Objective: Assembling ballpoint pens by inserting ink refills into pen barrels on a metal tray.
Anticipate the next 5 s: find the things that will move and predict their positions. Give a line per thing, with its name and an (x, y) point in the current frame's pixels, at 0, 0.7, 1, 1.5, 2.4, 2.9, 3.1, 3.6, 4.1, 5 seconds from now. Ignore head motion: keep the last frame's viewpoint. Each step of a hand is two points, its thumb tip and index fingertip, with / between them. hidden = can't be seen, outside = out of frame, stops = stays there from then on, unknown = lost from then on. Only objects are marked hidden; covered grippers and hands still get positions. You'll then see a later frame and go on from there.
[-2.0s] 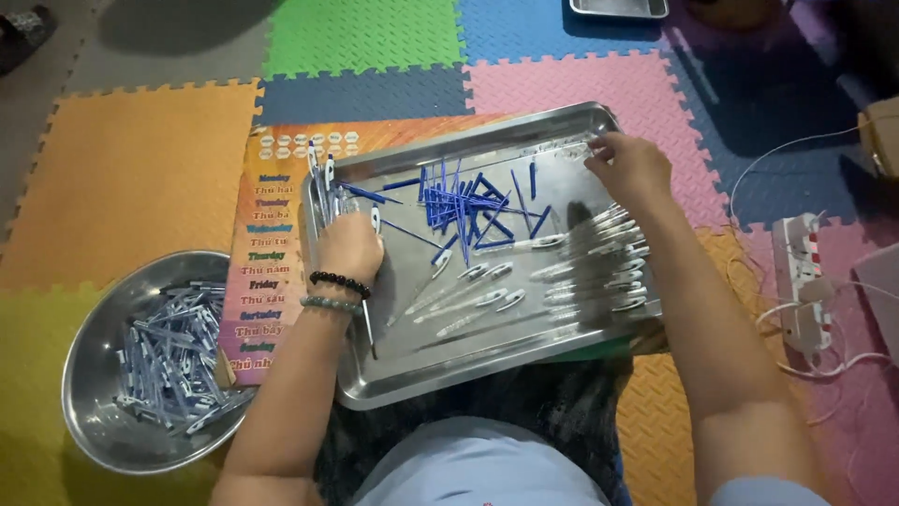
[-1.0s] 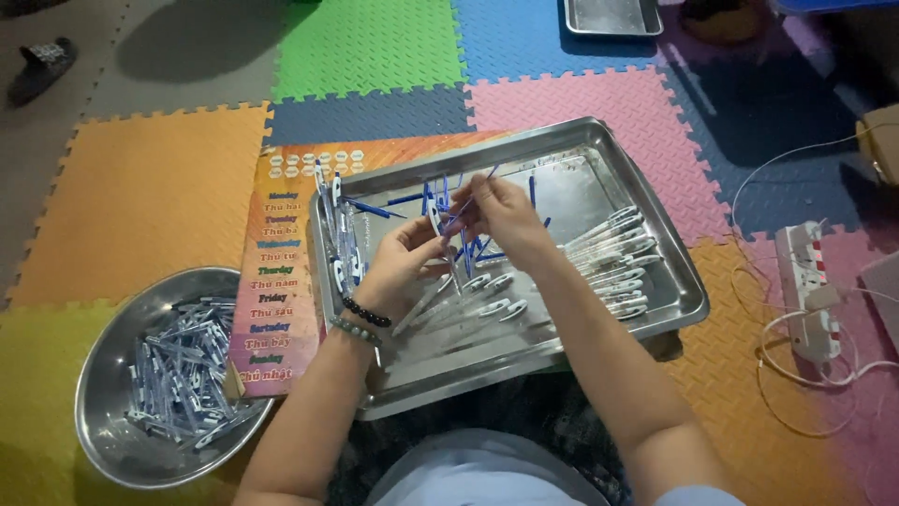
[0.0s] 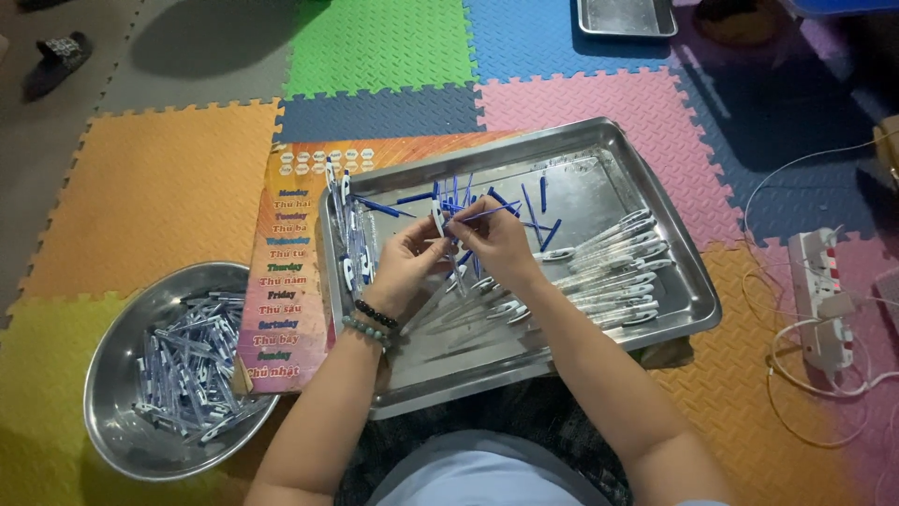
thin blue rod: (487, 212) (479, 238) (500, 205) (514, 197) (498, 204) (490, 207) (490, 210) (555, 192) (624, 172) (643, 165)
clear pen with white clip: (447, 246) (448, 248) (449, 248) (463, 268) (440, 266) (427, 273) (434, 280) (462, 306) stops
clear pen with white clip: hidden hidden hidden hidden hidden hidden hidden hidden (356, 244) (439, 235)
left hand: (447, 243)/(445, 219) (452, 242)/(449, 225) (451, 246)/(450, 223) (468, 268)/(471, 241) (446, 249)/(454, 236) (441, 246)/(449, 236) (447, 256)/(455, 239) (428, 256)/(430, 241) (391, 263)/(376, 267) (417, 227)/(414, 213)
right hand: (452, 228)/(459, 222) (451, 236)/(450, 230) (470, 216)/(469, 209) (476, 205)/(476, 216) (464, 219)/(454, 234) (488, 206)/(497, 191) (485, 208)/(508, 183) (588, 169)/(595, 169) (616, 166)/(616, 170) (613, 162)/(617, 161)

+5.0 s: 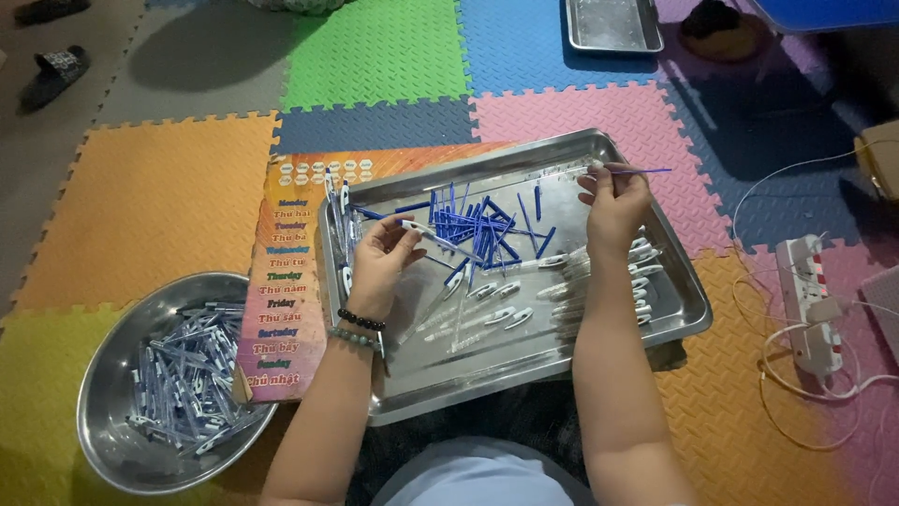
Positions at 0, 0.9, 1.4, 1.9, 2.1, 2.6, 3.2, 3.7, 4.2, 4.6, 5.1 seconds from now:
thin blue rod: (635, 171) (483, 215) (481, 217) (480, 222) (472, 244) (487, 206) hidden hidden (492, 230) (508, 204) (514, 199)
clear pen with white clip: (437, 240) (443, 263) (442, 260) (442, 259) (442, 258) (442, 260) (460, 267) (452, 281) (433, 265) (428, 276) (435, 280)
left hand: (416, 232)/(413, 219) (435, 250)/(438, 221) (440, 256)/(438, 218) (442, 258)/(437, 218) (449, 256)/(441, 217) (444, 260)/(439, 219) (457, 274)/(459, 233) (454, 274)/(454, 232) (441, 249)/(449, 241) (438, 257)/(453, 236) (445, 263)/(453, 240)
right hand: (606, 169)/(610, 167) (451, 236)/(459, 227) (446, 240)/(455, 232) (447, 243)/(453, 235) (447, 247)/(447, 239) (485, 232)/(486, 206) (473, 220)/(470, 228) (488, 209)/(488, 205) (462, 229)/(450, 238) (500, 200)/(499, 199) (502, 203)/(499, 201)

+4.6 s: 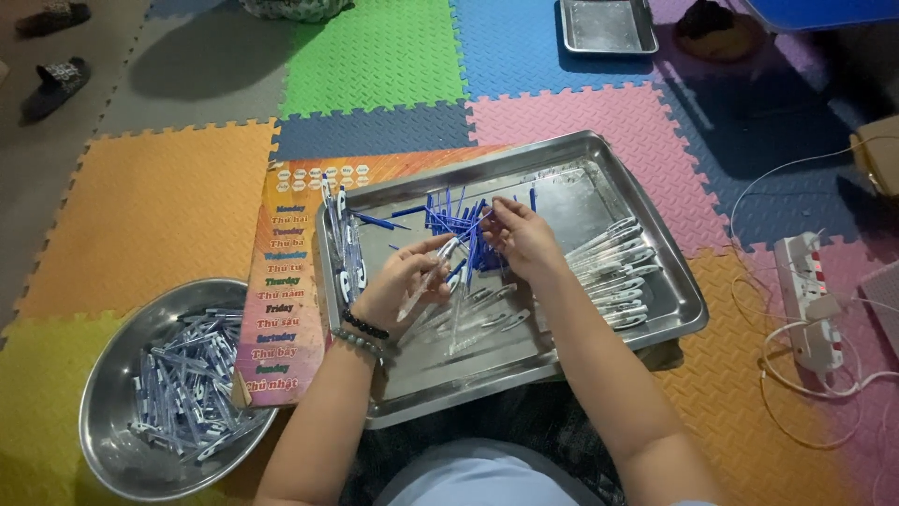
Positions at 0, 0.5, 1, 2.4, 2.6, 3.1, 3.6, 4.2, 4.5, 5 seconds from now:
thin blue rod: (506, 205) (511, 200) (610, 169) (527, 194) (510, 196) (477, 215) (473, 220) (468, 240) (479, 221) (479, 223)
clear pen with white clip: (427, 278) (434, 282) (457, 293) hidden hidden hidden hidden hidden hidden hidden
clear pen with white clip: hidden hidden hidden (384, 222) (434, 252) (443, 260) stops
left hand: (436, 259)/(452, 238) (444, 265)/(452, 242) (470, 317)/(464, 269) (384, 233)/(378, 218) (437, 254)/(416, 208) (443, 262)/(430, 214) stops
right hand: (498, 201)/(497, 200) (500, 204)/(497, 202) (593, 172)/(592, 172) (499, 207)/(503, 199) (476, 213)/(482, 209) (450, 237)/(457, 227) (448, 240)/(457, 230) stops

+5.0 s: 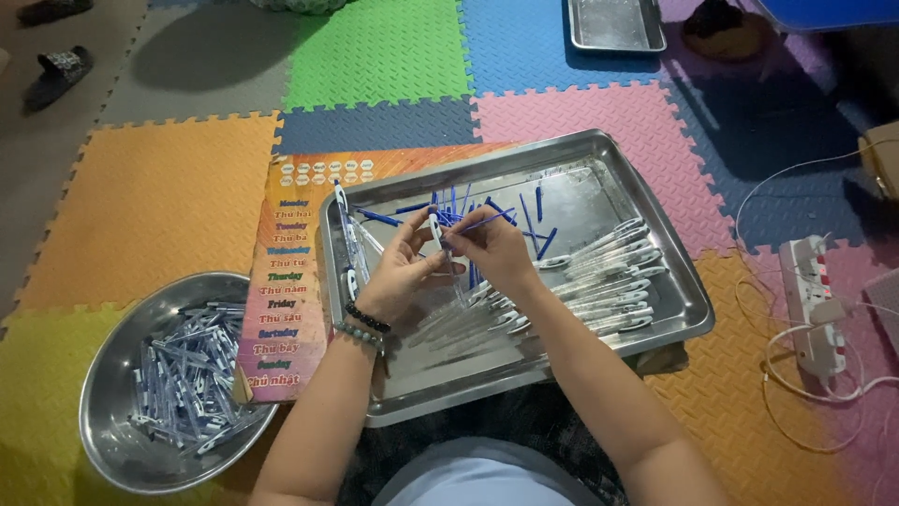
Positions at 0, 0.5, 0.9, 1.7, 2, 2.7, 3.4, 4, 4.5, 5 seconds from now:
thin blue rod: (483, 221) (481, 225) (487, 220) (483, 234) (470, 251) (491, 234) (505, 212) (504, 215) (498, 215) (492, 215)
clear pen with white clip: (445, 254) (447, 254) (445, 255) (446, 255) (445, 255) (456, 274) (460, 286) (454, 285) (441, 286) (424, 264)
left hand: (445, 256)/(433, 207) (448, 257)/(432, 210) (445, 255)/(432, 208) (447, 255)/(430, 209) (445, 254)/(429, 208) (456, 276)/(451, 223) (455, 289)/(471, 244) (450, 283)/(463, 236) (451, 260)/(458, 244) (434, 246)/(440, 245)
right hand: (449, 241)/(456, 232) (451, 241)/(458, 232) (450, 238)/(463, 230) (449, 240)/(456, 238) (442, 244)/(442, 238) (460, 226)/(466, 238) (499, 202)/(491, 211) (483, 217)/(482, 214) (469, 225)/(451, 236) (461, 240)/(454, 232)

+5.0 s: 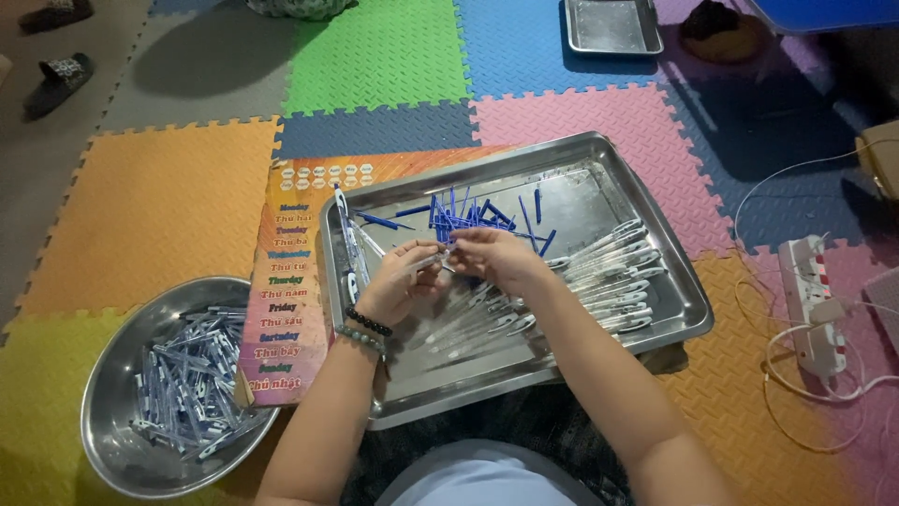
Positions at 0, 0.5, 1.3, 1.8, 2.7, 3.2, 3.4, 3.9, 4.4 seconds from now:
thin blue rod: (492, 216) (486, 216) (486, 216) (629, 161) (554, 187) (509, 202) (503, 207) (495, 212) (490, 220)
clear pen with white clip: (424, 264) (431, 282) (418, 271) (456, 290) hidden hidden hidden hidden hidden
clear pen with white clip: (348, 233) (348, 233) (348, 233) (348, 233) (348, 229) (412, 223) (445, 244) stops
left hand: (434, 247)/(440, 246) (444, 256)/(457, 240) (432, 245)/(439, 241) (460, 271)/(464, 266) (362, 243)/(336, 218) (418, 239)/(414, 217) (449, 260)/(440, 219) (455, 263)/(446, 221) (460, 264)/(444, 220)
right hand: (461, 241)/(454, 233) (486, 211)/(484, 208) (470, 225)/(471, 230) (597, 176)/(598, 175) (548, 218)/(552, 210) (476, 217)/(477, 214) (469, 220)/(472, 217) (460, 224)/(467, 221) (458, 236)/(470, 228)

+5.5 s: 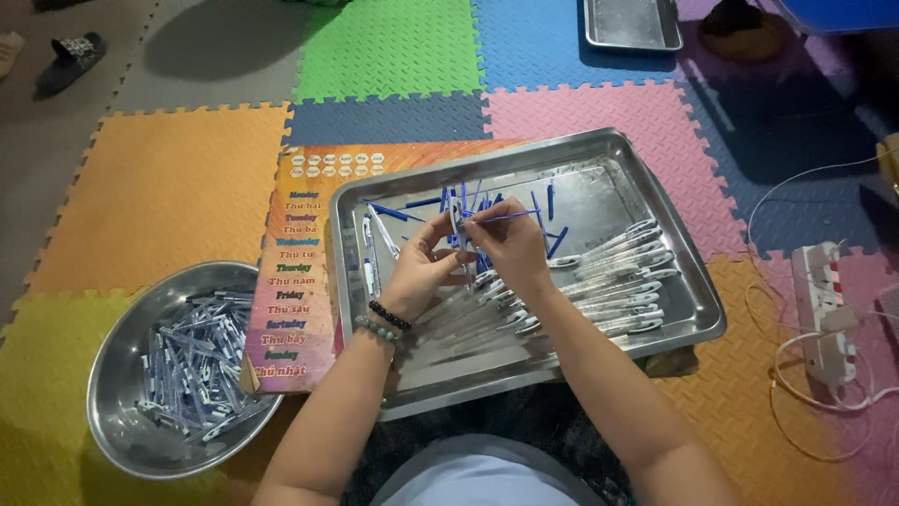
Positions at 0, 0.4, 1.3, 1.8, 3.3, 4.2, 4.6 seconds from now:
thin blue rod: (504, 216) (504, 218) (515, 219) (527, 214) (500, 224) (592, 192) (634, 178)
clear pen with white clip: (462, 245) (462, 245) (466, 251) (481, 262) (428, 268) (472, 296) (473, 304)
left hand: (470, 254)/(454, 211) (469, 256)/(455, 214) (469, 267)/(460, 222) (480, 286)/(483, 241) (449, 243)/(453, 240) (473, 270)/(472, 261) (390, 246)/(391, 240)
right hand: (467, 227)/(480, 221) (468, 228)/(479, 221) (491, 220)/(489, 205) (491, 210)/(493, 220) (484, 221)/(477, 216) (604, 182)/(603, 175) (613, 183)/(607, 181)

